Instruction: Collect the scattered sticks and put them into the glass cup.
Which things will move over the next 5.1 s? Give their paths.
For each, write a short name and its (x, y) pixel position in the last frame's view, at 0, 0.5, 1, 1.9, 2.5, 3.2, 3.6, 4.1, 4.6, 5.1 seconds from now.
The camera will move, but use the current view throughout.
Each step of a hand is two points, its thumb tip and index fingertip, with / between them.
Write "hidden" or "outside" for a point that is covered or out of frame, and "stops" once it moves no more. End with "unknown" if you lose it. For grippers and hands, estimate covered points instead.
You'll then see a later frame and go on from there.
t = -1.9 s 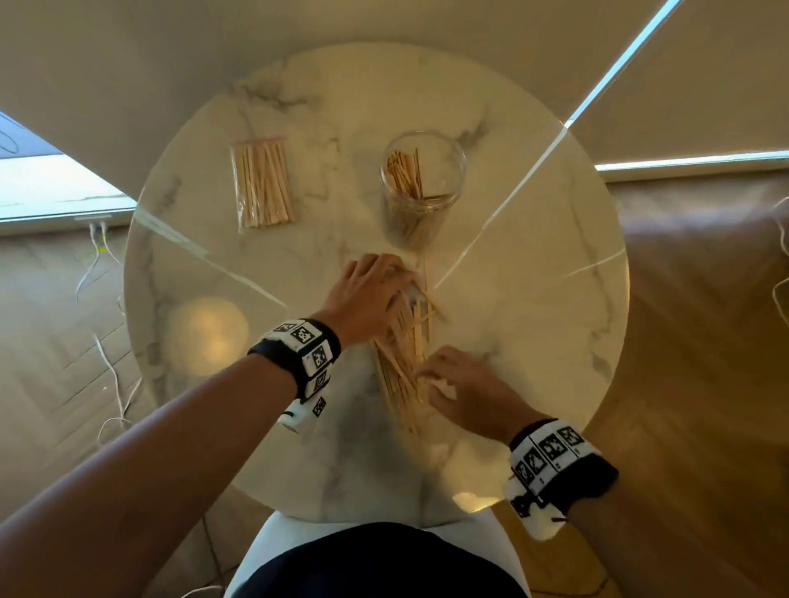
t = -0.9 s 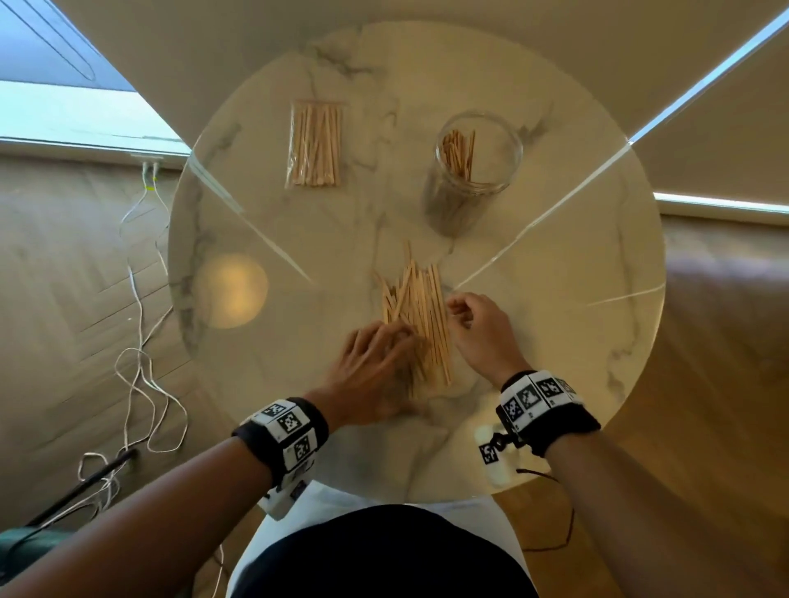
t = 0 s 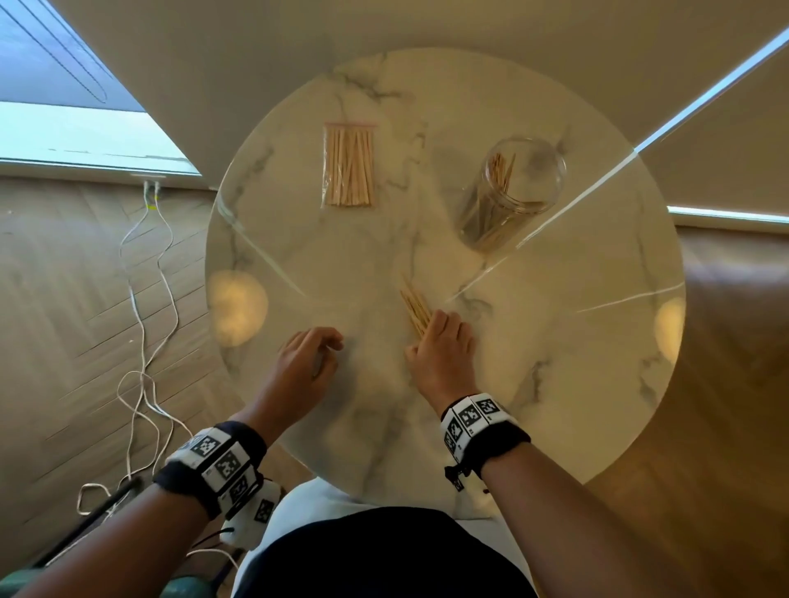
bunch of loose wooden sticks: (427, 330) (448, 295) (429, 345) (496, 318) (526, 311) (518, 317) (483, 359) (526, 322) (595, 243) (526, 166)
left hand: (329, 355)/(338, 345) (340, 364)/(348, 359) (365, 363)/(373, 354) (437, 328)/(438, 319) (449, 313)/(457, 316) (448, 294)/(460, 278) (477, 263)/(506, 257) (452, 264)/(467, 241) (486, 240)/(480, 211) (531, 226)/(503, 160)
right hand: (414, 371)/(430, 345) (448, 297)/(455, 293) (428, 364)/(440, 345) (478, 301)/(469, 316) (536, 264)/(523, 290) (506, 271)/(512, 306) (434, 339)/(444, 346) (508, 262)/(531, 295) (584, 197)/(598, 233) (506, 174)/(512, 187)

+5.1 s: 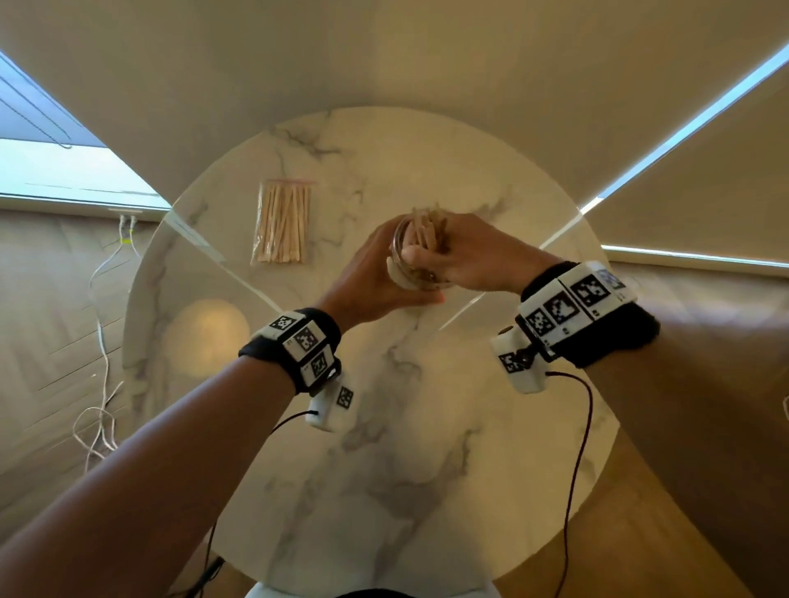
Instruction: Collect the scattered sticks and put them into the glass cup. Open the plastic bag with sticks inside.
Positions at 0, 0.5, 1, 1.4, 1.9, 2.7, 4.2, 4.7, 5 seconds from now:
bunch of loose wooden sticks: (427, 242) (419, 251) (423, 252) (418, 252) (413, 249) (413, 250) (420, 277) stops
clear plastic zip bag: (282, 222) (282, 222) (282, 222) (282, 222) (282, 222) (282, 222) (361, 432) (377, 517) (383, 519)
bundle of pale wooden sticks: (282, 223) (282, 223) (282, 223) (282, 223) (282, 223) (282, 223) (361, 435) (377, 517) (383, 519)
left hand: (441, 297)/(419, 227) (438, 299)/(413, 223) (439, 297)/(413, 224) (437, 299)/(411, 222) (434, 297)/(410, 224) (436, 298)/(409, 223) (351, 481)/(364, 441) (362, 565)/(381, 525) (373, 561)/(388, 530)
right hand: (406, 249)/(414, 261) (427, 264)/(408, 246) (414, 247)/(406, 239) (430, 261)/(415, 226) (400, 258)/(394, 242) (422, 268)/(408, 257) (388, 520)/(388, 498) (412, 492)/(415, 490) (417, 500)/(423, 500)

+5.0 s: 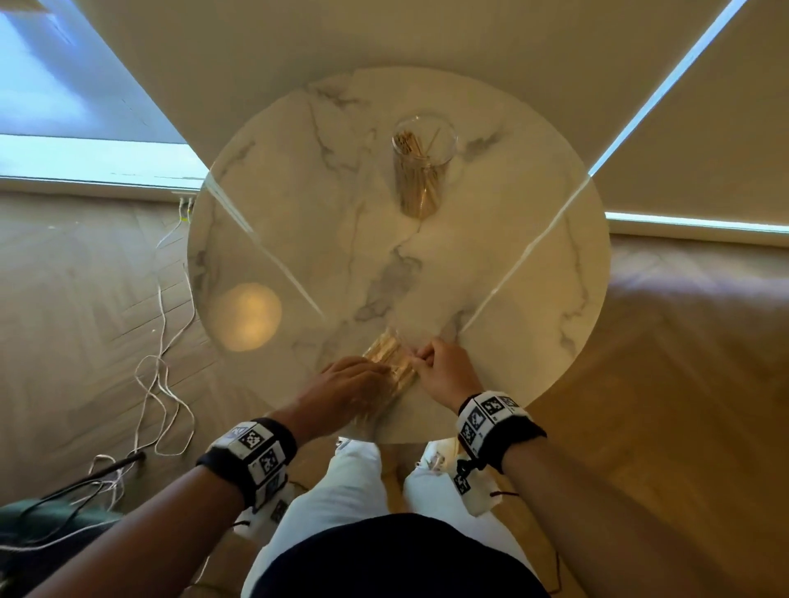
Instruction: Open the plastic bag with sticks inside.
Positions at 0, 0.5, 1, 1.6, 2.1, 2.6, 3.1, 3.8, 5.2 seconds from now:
clear plastic zip bag: (385, 370) (359, 362) (330, 319) (356, 328) (357, 330) (357, 333) (371, 320) (380, 311) (393, 300)
bundle of pale wooden sticks: (385, 370) (353, 364) (315, 326) (348, 337) (347, 339) (347, 339) (360, 308) (371, 304) (391, 280)
left hand: (374, 392)/(388, 378) (376, 304)/(384, 293) (366, 312)/(355, 293) (375, 311)/(346, 305) (372, 318)/(338, 307) (371, 318)/(337, 311) (365, 321)/(344, 306) (395, 335)/(380, 320) (419, 338)/(424, 318)
right hand: (413, 358)/(419, 360) (394, 344)/(406, 331) (367, 335)/(374, 333) (374, 333)/(388, 328) (377, 331)/(384, 334) (387, 321)/(386, 333) (400, 298)/(412, 313) (404, 310)/(393, 301) (403, 280)/(392, 283)

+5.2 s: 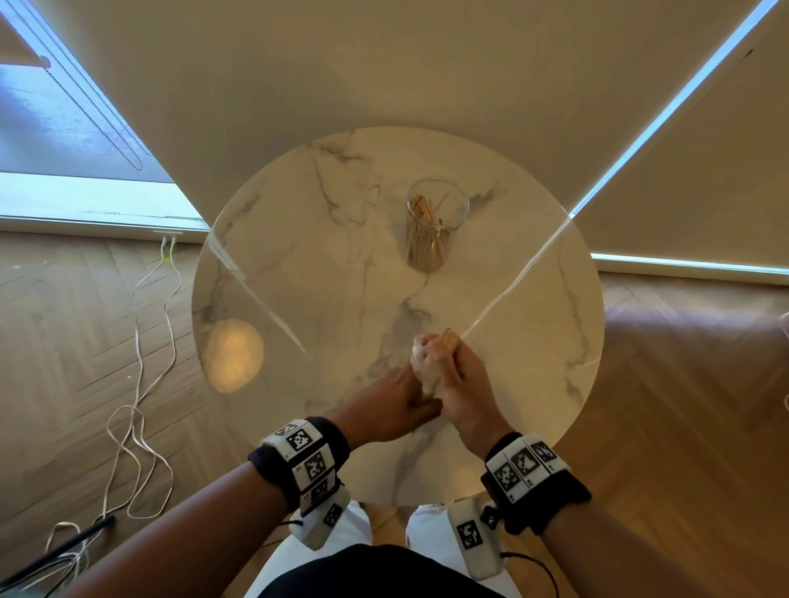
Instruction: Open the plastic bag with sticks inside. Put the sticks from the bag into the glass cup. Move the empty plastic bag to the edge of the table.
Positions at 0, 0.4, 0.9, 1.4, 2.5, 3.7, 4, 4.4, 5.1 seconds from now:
clear plastic zip bag: (423, 366) (428, 370) (412, 376) hidden (404, 374) (404, 374) (404, 374) (404, 374) (421, 376)
bundle of pale wooden sticks: (438, 360) (472, 350) (507, 330) (465, 320) (429, 203) (429, 218) (433, 213) (431, 207) (433, 220)
left hand: (443, 399)/(446, 379) (444, 406)/(426, 377) (397, 385)/(389, 364) (437, 306)/(442, 294) (452, 239)/(413, 192) (449, 245)/(410, 191) (448, 246)/(410, 192) (450, 240)/(409, 194) (403, 392)/(422, 380)
right hand: (429, 343)/(418, 346) (483, 317)/(468, 322) (520, 284)/(519, 306) (471, 286)/(462, 306) (415, 202)/(418, 203) (436, 208)/(421, 207) (444, 197)/(420, 194) (425, 222)/(420, 202) (462, 396)/(449, 396)

